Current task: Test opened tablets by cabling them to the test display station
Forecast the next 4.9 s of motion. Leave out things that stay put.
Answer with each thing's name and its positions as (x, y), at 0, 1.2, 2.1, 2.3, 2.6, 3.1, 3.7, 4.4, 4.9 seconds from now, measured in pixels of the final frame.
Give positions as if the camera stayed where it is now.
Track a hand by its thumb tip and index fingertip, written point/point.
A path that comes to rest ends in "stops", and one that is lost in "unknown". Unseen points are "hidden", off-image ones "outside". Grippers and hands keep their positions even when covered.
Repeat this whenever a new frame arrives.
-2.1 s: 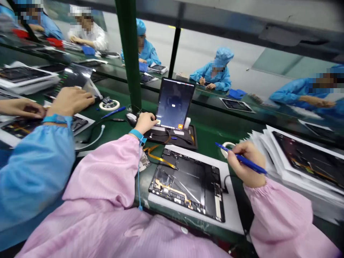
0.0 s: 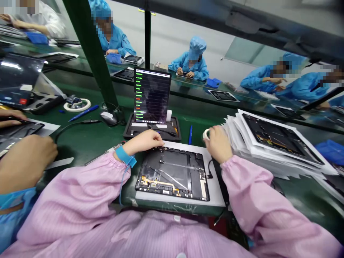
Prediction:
opened black tablet on white sheet: (174, 173) hidden (177, 107) stops
opened black tablet on white sheet: (279, 140) (279, 140) (302, 138) (302, 140) (299, 139) (280, 158) (180, 176) stops
orange flex ribbon cable: (157, 145) (152, 127) (144, 147) (142, 152) (142, 152) (150, 148) (159, 145) (164, 162) (166, 165)
left hand: (165, 144)/(162, 147) (160, 123)/(161, 126) (275, 132)/(270, 144) (285, 129)/(285, 134) (282, 132)/(287, 133) (229, 153)/(220, 153) (165, 149)/(165, 147) (162, 161)/(166, 164) (164, 162)/(166, 165)

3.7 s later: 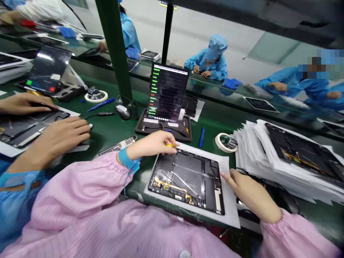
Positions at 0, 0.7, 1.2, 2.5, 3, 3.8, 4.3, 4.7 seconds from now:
orange flex ribbon cable: (170, 145) (173, 162) (175, 164) (162, 159) stops
black cable with straight plug: hidden hidden hidden (242, 218) (257, 230) (233, 185) (223, 188) (234, 192)
left hand: (175, 150)/(175, 148) (171, 162)/(174, 164) (173, 163)/(174, 166) (202, 160)/(197, 157) (202, 154)/(197, 156) (202, 156)/(197, 157) (202, 157)/(197, 158) (201, 158)/(196, 160)
right hand: (220, 170)/(227, 178) (176, 164)/(178, 166) (177, 165)/(179, 166) (244, 226)/(240, 216) (248, 240)/(247, 238) (227, 186)/(224, 181) (225, 197)/(218, 188) (235, 196)/(228, 187)

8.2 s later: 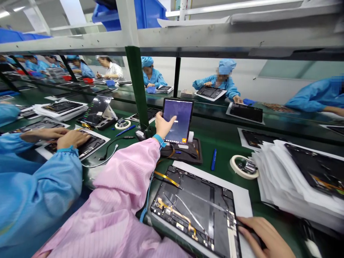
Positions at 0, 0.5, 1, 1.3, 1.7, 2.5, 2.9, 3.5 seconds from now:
black cable with angled plug: hidden hidden hidden hidden hidden (240, 243) (242, 234) (242, 227)
black cable with straight plug: hidden (241, 223) (243, 227) (273, 236) hidden hidden hidden hidden
left hand: (174, 117)/(162, 112) (184, 135)/(180, 123) (226, 176)/(222, 171) (226, 184)/(218, 187) (223, 186)/(214, 189) stops

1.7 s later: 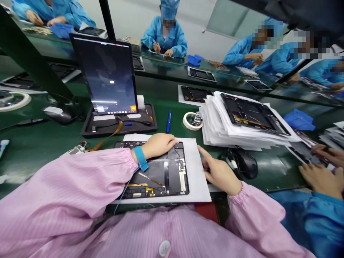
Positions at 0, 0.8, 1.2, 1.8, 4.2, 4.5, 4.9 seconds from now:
black cable with angled plug: hidden (189, 178) (191, 171) (192, 166) (189, 169) (190, 171) (194, 162)
right hand: (203, 165)/(199, 146) (198, 173)/(185, 165) (194, 194)/(190, 189) (189, 164)/(190, 164) unknown

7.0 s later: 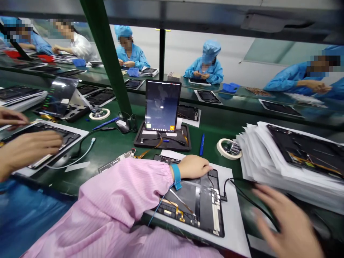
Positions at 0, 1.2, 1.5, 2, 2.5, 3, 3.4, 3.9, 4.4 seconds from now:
opened black tablet on white sheet: (188, 197) (188, 197) (188, 197) (188, 197) (188, 197) (188, 197) (188, 197) (180, 193) (173, 172)
blue pen: (202, 144) (249, 176) (243, 184) (233, 183) (230, 185) (199, 148) (196, 151) stops
orange flex ribbon cable: hidden (153, 177) (153, 177) (143, 156) (143, 155) (143, 155) (155, 155) (167, 156) (165, 140)
left hand: (213, 168)/(204, 171) (149, 124)/(144, 123) (163, 142)/(158, 138) (169, 180)/(164, 177) (163, 175)/(160, 179) (163, 176)/(161, 179) (163, 175)/(162, 178) (168, 158)/(167, 160) (168, 151)/(164, 143)
right hand: (242, 205)/(237, 192) (236, 160)/(240, 162) (222, 176)/(223, 174) (216, 179)/(220, 183) (217, 180)/(221, 185) (214, 148)/(210, 140) (226, 147)/(229, 145) (184, 158)/(190, 160) (188, 153)/(192, 154)

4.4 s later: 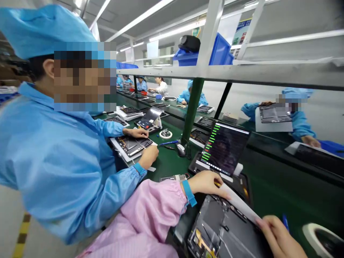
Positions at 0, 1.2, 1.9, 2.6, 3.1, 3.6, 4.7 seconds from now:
opened black tablet on white sheet: (228, 233) (236, 239) outside outside stops
orange flex ribbon cable: (218, 184) hidden (215, 181) (202, 198) hidden hidden hidden
left hand: (231, 202)/(223, 189) (223, 165)/(228, 172) (222, 176)/(222, 173) unknown
right hand: (257, 220)/(260, 225) (278, 229)/(268, 225) (322, 148)/(317, 151) unknown

